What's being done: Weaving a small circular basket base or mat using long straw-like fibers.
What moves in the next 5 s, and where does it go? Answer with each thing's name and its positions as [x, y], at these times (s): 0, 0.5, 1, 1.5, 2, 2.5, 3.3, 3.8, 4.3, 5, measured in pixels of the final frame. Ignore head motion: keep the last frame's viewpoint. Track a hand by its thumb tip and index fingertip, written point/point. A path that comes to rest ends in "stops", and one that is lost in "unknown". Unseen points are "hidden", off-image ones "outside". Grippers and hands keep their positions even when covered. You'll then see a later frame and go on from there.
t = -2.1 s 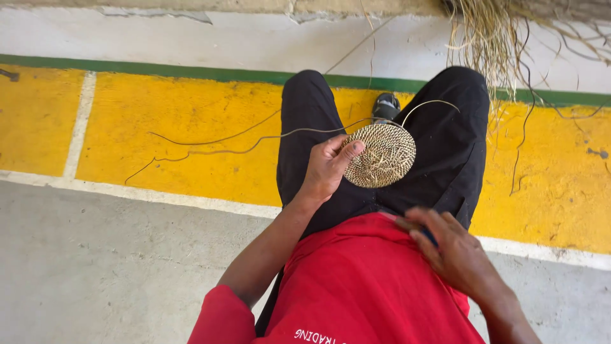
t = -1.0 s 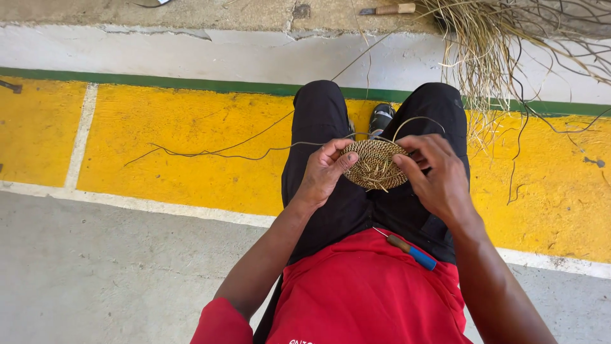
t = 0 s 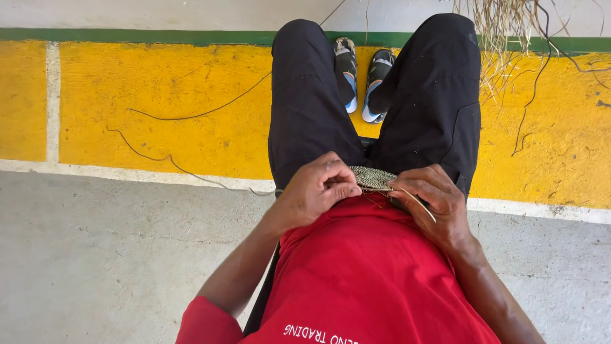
round woven straw base: [372, 180] [373, 173] [381, 160] [378, 162] [377, 161] [377, 163] [383, 166] [382, 171] [373, 160] [382, 165]
blue-handled awl: [409, 217] [409, 217] [409, 217] [409, 217] [409, 217] [409, 217] [409, 217] [409, 217] [404, 219] [397, 204]
left hand: [360, 193]/[354, 189] [373, 164]/[377, 157] [381, 144]/[390, 136] [377, 148]/[390, 138] [376, 145]/[391, 135] [376, 147]/[390, 137] [376, 151]/[389, 146] [377, 155]/[379, 149] [374, 140]/[381, 137] [381, 160]/[373, 155]
right hand: [393, 197]/[392, 185] [390, 173]/[393, 163] [409, 133]/[402, 132] [401, 160]/[405, 152] [391, 152]/[399, 145] [387, 156]/[392, 147] [416, 105]/[418, 101] [399, 131]/[396, 143] [401, 202]/[406, 188] [391, 192]/[389, 183]

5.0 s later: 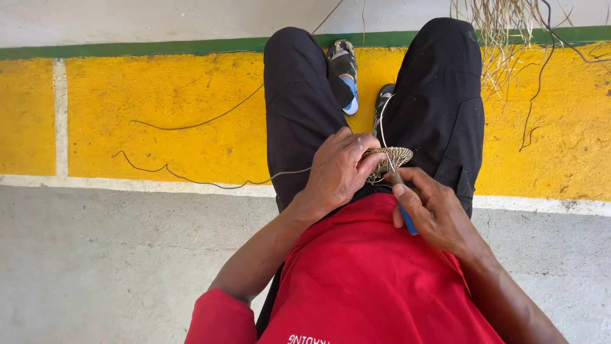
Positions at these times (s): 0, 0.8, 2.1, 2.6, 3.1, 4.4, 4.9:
round woven straw base: [385, 161] [389, 163] [381, 174] [385, 176] [387, 169] [379, 163] [381, 168]
blue-handled awl: [402, 199] [409, 203] [415, 218] stops
left hand: [383, 156]/[375, 150] [387, 168]/[381, 164] [386, 156]/[384, 149] [386, 163]/[385, 160] [383, 161]/[386, 157] [377, 147]/[394, 140] [374, 158]/[394, 151]
right hand: [395, 187]/[393, 178] [409, 178]/[384, 189] [413, 191]/[411, 186] [403, 137]/[399, 149] [411, 141]/[405, 152] [395, 155]/[403, 151] [407, 137]/[402, 131]

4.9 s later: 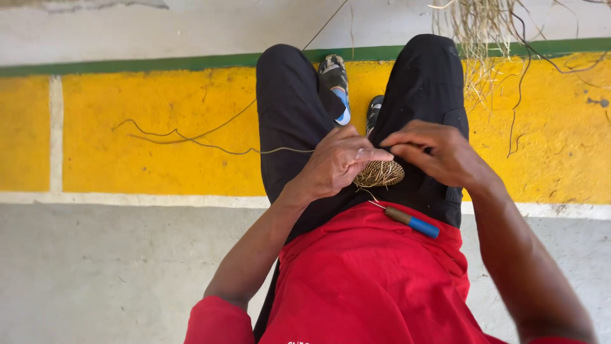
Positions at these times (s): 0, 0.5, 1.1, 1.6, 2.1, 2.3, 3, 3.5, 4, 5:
left hand: [370, 162]/[389, 156] [371, 166]/[391, 160] [382, 164]/[380, 157] [371, 158]/[385, 153] [364, 158]/[386, 154] [366, 157]/[388, 151] [372, 162]/[387, 157] [375, 158]/[376, 150] [378, 161]/[377, 157] [371, 157]/[387, 150]
right hand: [401, 142]/[396, 136] [402, 123]/[400, 121] [391, 137]/[394, 151] [391, 181]/[390, 170] [395, 172]/[397, 163] [395, 172]/[397, 162] [392, 156]/[382, 150] [391, 146]/[385, 148] [391, 144]/[393, 154] [388, 166]/[392, 158]

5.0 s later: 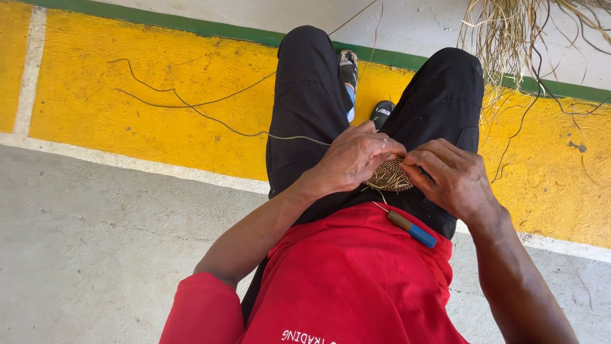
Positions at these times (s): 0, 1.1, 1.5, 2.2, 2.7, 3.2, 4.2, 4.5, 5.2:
round woven straw base: [388, 174] [394, 183] [394, 184] [379, 185] [378, 183] [379, 182] [392, 184] [393, 180] [383, 178]
left hand: [386, 157]/[404, 154] [384, 173]/[403, 169] [380, 176]/[399, 172] [373, 194]/[362, 185] [382, 193]/[359, 187] [386, 192]/[361, 186] [393, 179]/[395, 174] [389, 172]/[395, 164] [373, 167]/[389, 155]
right hand: [403, 170]/[410, 161] [401, 165]/[397, 158] [401, 167]/[399, 159] [391, 207]/[397, 196] [393, 202]/[399, 192] [391, 200]/[403, 190] [401, 172]/[403, 177] [408, 165]/[408, 173] [396, 175]/[395, 163]

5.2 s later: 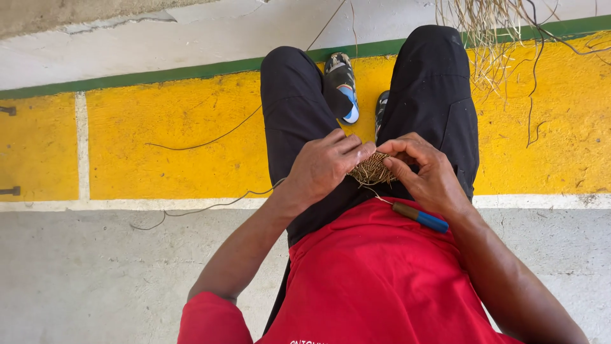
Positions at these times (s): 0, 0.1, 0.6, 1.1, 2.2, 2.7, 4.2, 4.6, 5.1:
round woven straw base: [372, 168] [371, 168] [375, 166] [381, 171] [376, 165] [374, 167] [379, 159] stops
blue-handled awl: [418, 216] [418, 216] [418, 216] [418, 216] [418, 216] [418, 216] [413, 192] [402, 194] [399, 197]
left hand: [359, 160]/[371, 145] [355, 160]/[371, 145] [365, 158]/[377, 144] [379, 160]/[389, 149] [375, 151]/[379, 141] [376, 153]/[371, 148] [374, 152]/[372, 142] [378, 152]/[376, 144] [373, 160]/[376, 153]
right hand: [385, 162]/[382, 151] [384, 163]/[381, 151] [387, 158]/[387, 151] [389, 159]/[389, 148] [388, 164]/[392, 158] [393, 162]/[399, 159] [402, 204]/[414, 188] [395, 184]/[399, 179] [392, 183]/[392, 182]

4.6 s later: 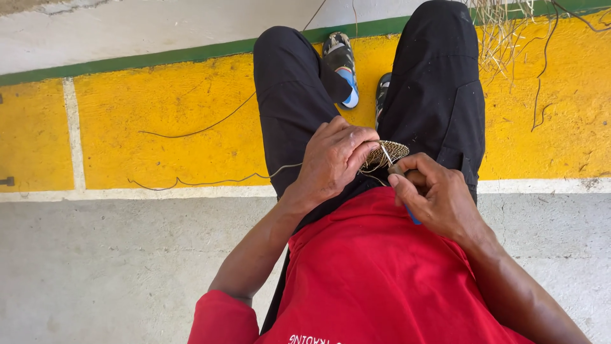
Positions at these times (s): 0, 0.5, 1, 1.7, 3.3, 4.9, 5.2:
round woven straw base: [381, 154] [382, 152] [368, 147] [366, 124] [365, 124] [364, 132] [365, 130]
blue-handled awl: [402, 188] [399, 191] [378, 183] [380, 159] [381, 158] [381, 167] [383, 160]
single long straw fiber: hidden hidden hidden hidden hidden [494, 119] [418, 85]
left hand: [378, 146]/[376, 138] [372, 155]/[375, 147] [357, 143]/[354, 134] [358, 124]/[358, 117] [355, 121]/[362, 111] [356, 123]/[359, 115] [359, 116]/[357, 109]
right hand: [395, 179]/[399, 173] [392, 178]/[392, 177] [409, 134]/[408, 133] outside unknown

